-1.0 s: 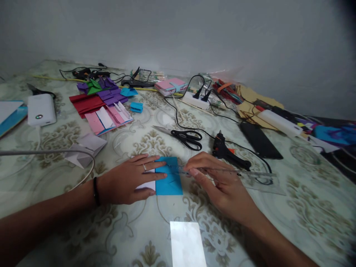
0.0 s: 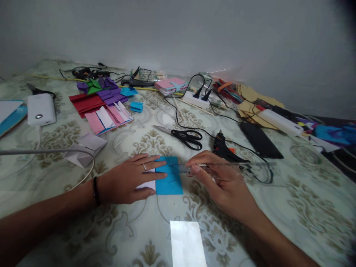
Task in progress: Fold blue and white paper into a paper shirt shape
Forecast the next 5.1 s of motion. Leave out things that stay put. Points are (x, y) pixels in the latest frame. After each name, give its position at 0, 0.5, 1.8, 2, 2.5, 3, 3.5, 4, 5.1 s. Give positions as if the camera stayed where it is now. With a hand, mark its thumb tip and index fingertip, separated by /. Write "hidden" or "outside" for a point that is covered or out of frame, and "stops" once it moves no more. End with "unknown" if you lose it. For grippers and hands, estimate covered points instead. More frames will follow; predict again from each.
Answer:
clear plastic ruler: (222, 171) (222, 170) (219, 166) (219, 166) (221, 169) (221, 169) (222, 171) (223, 169) (189, 194)
right hand: (193, 165)/(187, 170) (193, 165)/(188, 174) (192, 162)/(187, 167) (192, 162)/(187, 167) (193, 163)/(187, 166) (193, 164)/(187, 168) (190, 165)/(184, 165) (190, 164)/(186, 159) (176, 176)/(181, 180)

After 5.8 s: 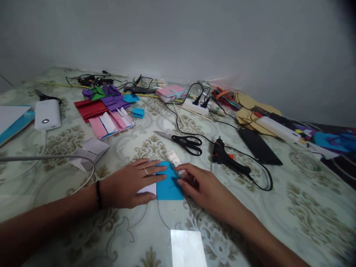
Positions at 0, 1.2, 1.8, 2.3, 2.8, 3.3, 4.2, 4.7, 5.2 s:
clear plastic ruler: (187, 188) (182, 197) (183, 194) (183, 194) (183, 194) (187, 191) (190, 197) (188, 198) (188, 199)
left hand: (154, 197)/(168, 179) (154, 197)/(167, 179) (154, 197)/(167, 179) (154, 197)/(167, 179) (154, 197)/(168, 179) (154, 197)/(169, 179) (154, 197)/(168, 180) (154, 198)/(167, 179) (156, 178)/(165, 162)
right hand: (179, 179)/(174, 172) (178, 186)/(170, 189) (180, 183)/(170, 183) (180, 182)/(170, 184) (181, 180)/(171, 183) (185, 174)/(176, 174) (186, 172)/(179, 171) (184, 174)/(175, 171) (182, 176)/(176, 173)

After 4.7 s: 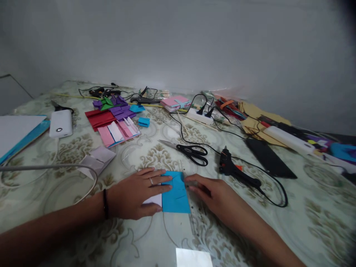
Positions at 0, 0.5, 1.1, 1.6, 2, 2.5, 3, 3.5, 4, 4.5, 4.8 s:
small blue folded paper pocket: (136, 108) (136, 108) (136, 108) (138, 98) (149, 155) (147, 195) (149, 198) (151, 194) (151, 190) (151, 189) (150, 192)
left hand: (159, 210)/(173, 190) (161, 188)/(171, 172) (142, 105)/(140, 99) (143, 100)/(140, 96) (153, 152)/(144, 159) (140, 200)/(151, 189) (142, 205)/(150, 194) (139, 199)/(150, 184) (141, 195)/(144, 189) (140, 193)/(139, 192) (141, 197)/(146, 191)
right hand: (190, 186)/(181, 182) (188, 187)/(182, 184) (190, 192)/(183, 182) (192, 185)/(185, 181) (189, 179)/(182, 183) (163, 192)/(158, 197) (162, 202)/(158, 201) (157, 204)/(152, 182) (160, 198)/(155, 190) (159, 195)/(161, 195) (158, 199)/(157, 188)

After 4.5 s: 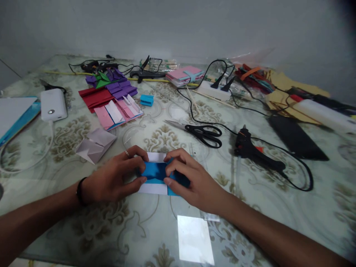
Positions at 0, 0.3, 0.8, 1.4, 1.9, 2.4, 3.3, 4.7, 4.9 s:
small blue folded paper pocket: (156, 173) (155, 176) (152, 184) (152, 185) (152, 182) stops
left hand: (144, 178)/(143, 177) (145, 182)/(150, 176) (152, 198)/(147, 182) (148, 194)/(152, 182) (148, 196)/(147, 180) (148, 196)/(148, 184) (144, 188)/(150, 182) (142, 190)/(143, 186) (142, 189)/(144, 186)
right hand: (165, 179)/(167, 179) (164, 183)/(163, 172) (162, 187)/(159, 185) (157, 202)/(156, 183) (161, 196)/(159, 181) (158, 196)/(158, 184) (160, 194)/(158, 182) (260, 120)/(254, 122) (284, 113)/(277, 117)

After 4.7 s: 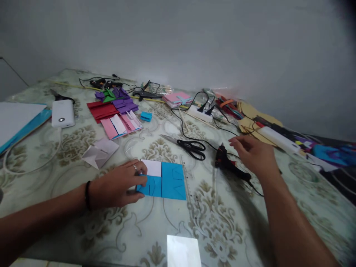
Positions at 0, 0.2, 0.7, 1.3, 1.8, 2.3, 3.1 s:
small blue folded paper pocket: (149, 185) (148, 186) (147, 187) (139, 154) (135, 154) stops
black hot glue gun: (228, 165) (228, 165) (228, 165) (225, 165) (240, 157) (221, 163) (167, 195)
left hand: (141, 193)/(142, 189) (141, 192)/(143, 189) (140, 193)/(146, 186) (136, 160)/(136, 152) (141, 185)/(148, 180) (143, 193)/(147, 189) (142, 181)/(147, 187)
right hand: (233, 141)/(229, 142) (249, 136)/(246, 139) (284, 144)/(289, 143) (223, 169)/(226, 157) (233, 163)/(239, 153) (204, 164)/(209, 165) (164, 203)/(169, 203)

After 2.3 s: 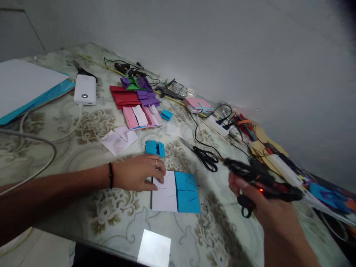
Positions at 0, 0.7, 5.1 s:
black hot glue gun: (260, 182) (196, 203) (215, 206)
left hand: (158, 189)/(162, 186) (159, 177)/(163, 185) (161, 180)/(166, 186)
right hand: (228, 176)/(229, 177) (181, 205)/(186, 206) (199, 212)/(204, 211)

